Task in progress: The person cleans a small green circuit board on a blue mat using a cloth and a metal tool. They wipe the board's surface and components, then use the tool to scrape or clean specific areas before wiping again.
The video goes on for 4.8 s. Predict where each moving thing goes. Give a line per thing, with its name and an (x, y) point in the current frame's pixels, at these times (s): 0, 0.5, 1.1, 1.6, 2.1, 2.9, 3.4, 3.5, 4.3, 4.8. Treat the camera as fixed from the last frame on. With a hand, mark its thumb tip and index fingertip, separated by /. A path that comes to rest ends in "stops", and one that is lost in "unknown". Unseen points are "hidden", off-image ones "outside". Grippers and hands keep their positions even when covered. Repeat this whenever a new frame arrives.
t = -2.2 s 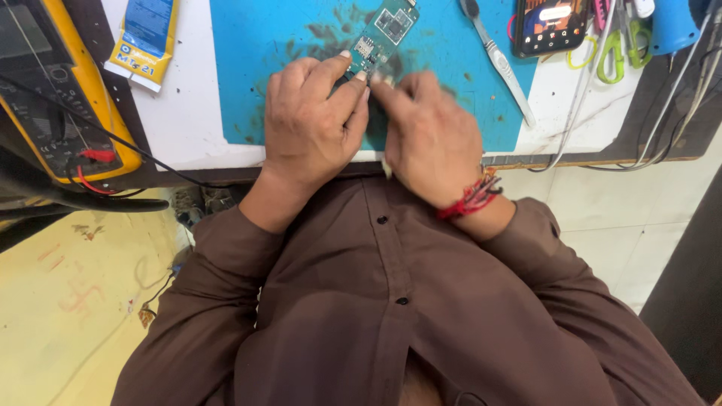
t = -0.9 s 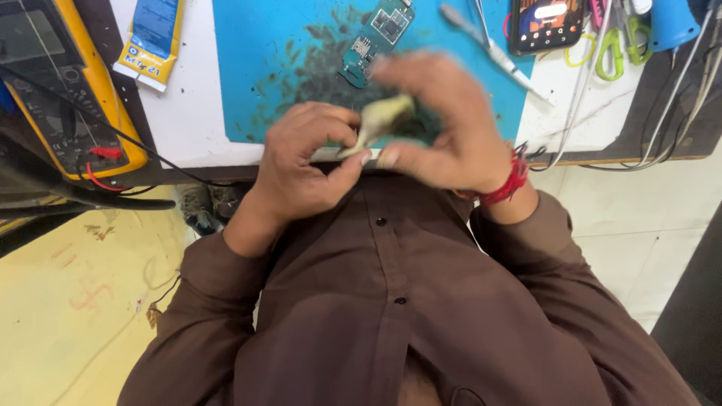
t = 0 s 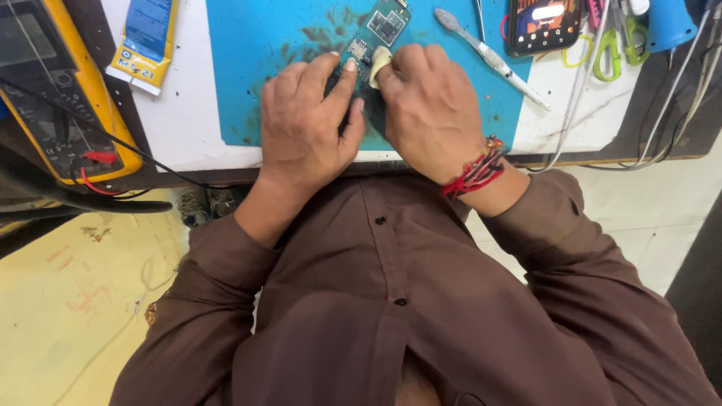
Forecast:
pale yellow cloth: (379, 64) (367, 80) (375, 58) (363, 86) (367, 74) (374, 51) (383, 72) (379, 43) (380, 60) (384, 66)
right hand: (390, 95)/(384, 73) (379, 121)/(375, 108) (384, 87)/(378, 66) (376, 112)/(366, 93) (377, 91)/(367, 71) (393, 82)/(376, 60) (393, 82)/(377, 66) (395, 71)/(377, 54) (392, 70)/(378, 57) (399, 89)/(387, 75)

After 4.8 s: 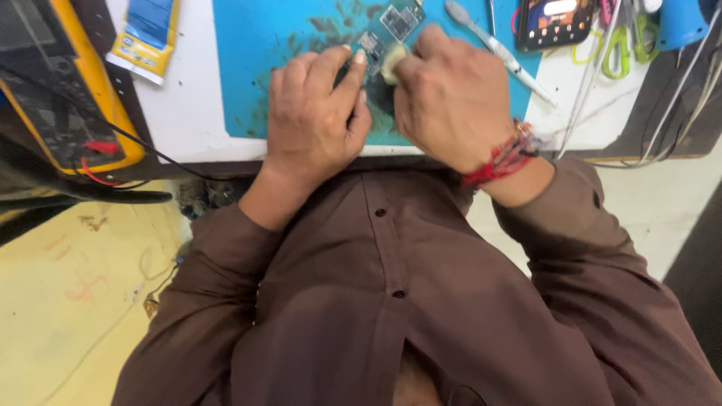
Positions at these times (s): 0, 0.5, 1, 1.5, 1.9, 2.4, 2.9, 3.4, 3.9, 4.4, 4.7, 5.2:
small green circuit board: (385, 36) (384, 40) (366, 63) (371, 35) (360, 38) (360, 50) (359, 49) (362, 47) (365, 52) (363, 55) (364, 55) (366, 32)
pale yellow cloth: (393, 63) (477, 99) (522, 140) (412, 45) (391, 39) (400, 50) (398, 43) (401, 40) (407, 73) (401, 49) (399, 50) (409, 69)
left hand: (363, 101)/(364, 61) (374, 110)/(383, 82) (345, 73)/(372, 28) (369, 72)/(350, 20) (362, 66)/(359, 31) (355, 61)/(373, 31) (341, 58)/(373, 32) (346, 54)/(382, 23) (353, 54)/(382, 25) (347, 62)/(377, 34) (344, 62)/(376, 33) (349, 37)/(342, 17)
right hand: (408, 86)/(396, 72) (476, 95)/(471, 101) (531, 123)/(518, 133) (410, 59)/(416, 54) (403, 60)/(400, 49) (417, 73)/(402, 57) (430, 61)/(408, 53) (424, 62)/(409, 53) (427, 88)/(406, 75) (414, 76)/(403, 64) (415, 73)/(410, 61) (425, 62)/(421, 54)

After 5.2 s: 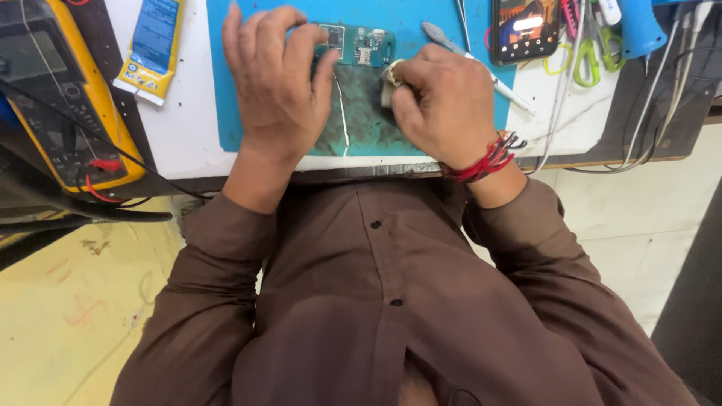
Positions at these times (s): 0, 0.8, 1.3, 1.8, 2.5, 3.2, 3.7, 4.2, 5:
small green circuit board: (349, 45) (339, 52) (349, 56) (353, 51) (348, 54) (344, 62) (351, 57) (349, 53) (350, 59)
pale yellow cloth: (391, 79) (450, 70) (375, 77) (379, 89) (370, 82) (362, 60) (374, 75) (366, 55) (374, 82)
left hand: (333, 51)/(326, 31) (374, 86)/(326, 5) (358, 102)/(348, 34) (362, 101)/(352, 29) stops
right hand: (407, 72)/(403, 65) (441, 81)/(444, 78) (390, 105)/(376, 81) (377, 124)/(373, 87) (374, 129)/(370, 86) (372, 120)/(365, 75) (375, 118)/(367, 68) (377, 120)/(371, 74) (375, 120)/(365, 71)

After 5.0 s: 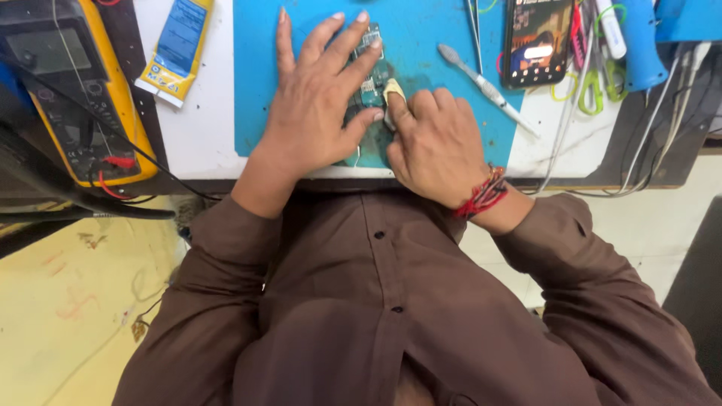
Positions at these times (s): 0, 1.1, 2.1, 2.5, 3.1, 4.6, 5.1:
pale yellow cloth: (393, 91) (387, 64) (390, 97) (391, 92) (453, 129) (399, 98) (405, 95)
left hand: (380, 110)/(376, 38) (375, 109)/(374, 44) (387, 107)/(384, 30) (389, 112)/(386, 40) (390, 105)/(358, 12) (375, 91)/(377, 64) (374, 93)/(375, 68)
right hand: (390, 127)/(385, 81) (394, 127)/(387, 83) (390, 130)/(383, 84) (382, 131)/(383, 80) (461, 134)/(446, 117) (400, 118)/(395, 85) (410, 113)/(405, 95)

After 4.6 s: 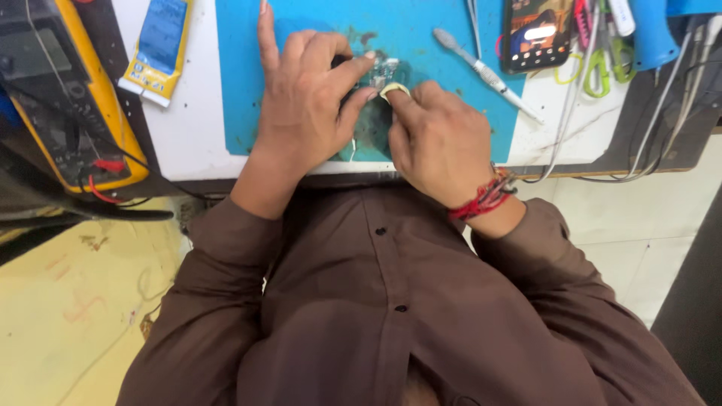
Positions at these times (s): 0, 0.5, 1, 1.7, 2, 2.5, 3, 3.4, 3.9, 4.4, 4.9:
metal tweezers: (474, 27) (474, 27) (478, 30) (484, 34) (459, 96) (450, 100) (446, 101) (450, 99) (455, 102) (479, 89) (451, 96)
left hand: (367, 85)/(367, 56) (366, 86)/(366, 60) (363, 90)/(358, 51) (361, 92)/(362, 57) (361, 93)/(363, 58) (361, 95)/(364, 60) (363, 92)/(365, 58) (362, 93)/(364, 59) (366, 96)/(370, 62) (387, 141)/(343, 121) (367, 91)/(371, 67)
right hand: (394, 112)/(387, 78) (404, 107)/(399, 87) (466, 12)/(481, 20) (453, 33)/(464, 37) (425, 79)/(434, 56) (418, 86)/(421, 75) (415, 86)/(419, 73) (416, 83)/(420, 72) (418, 89)/(428, 72) (453, 81)/(465, 68) (419, 80)/(428, 72)

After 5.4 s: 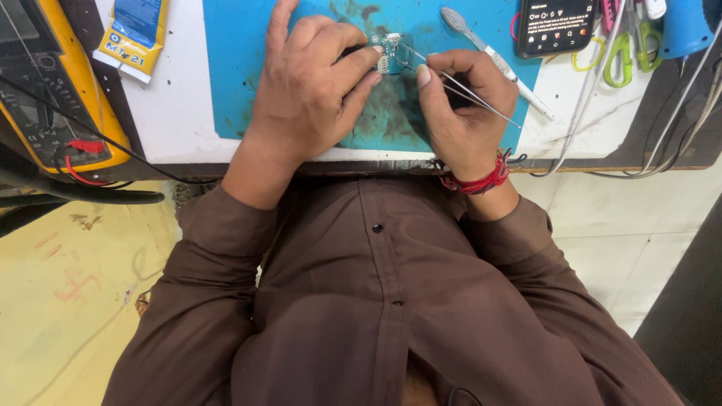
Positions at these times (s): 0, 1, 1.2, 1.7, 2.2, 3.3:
metal tweezers: (460, 89) (528, 60) (544, 53) (453, 102) (457, 92) (448, 103)
left hand: (369, 74)/(376, 53) (374, 70)/(376, 54) (376, 72)/(376, 55) (377, 85)/(375, 73) (384, 86)/(375, 66) (374, 74)/(377, 57)

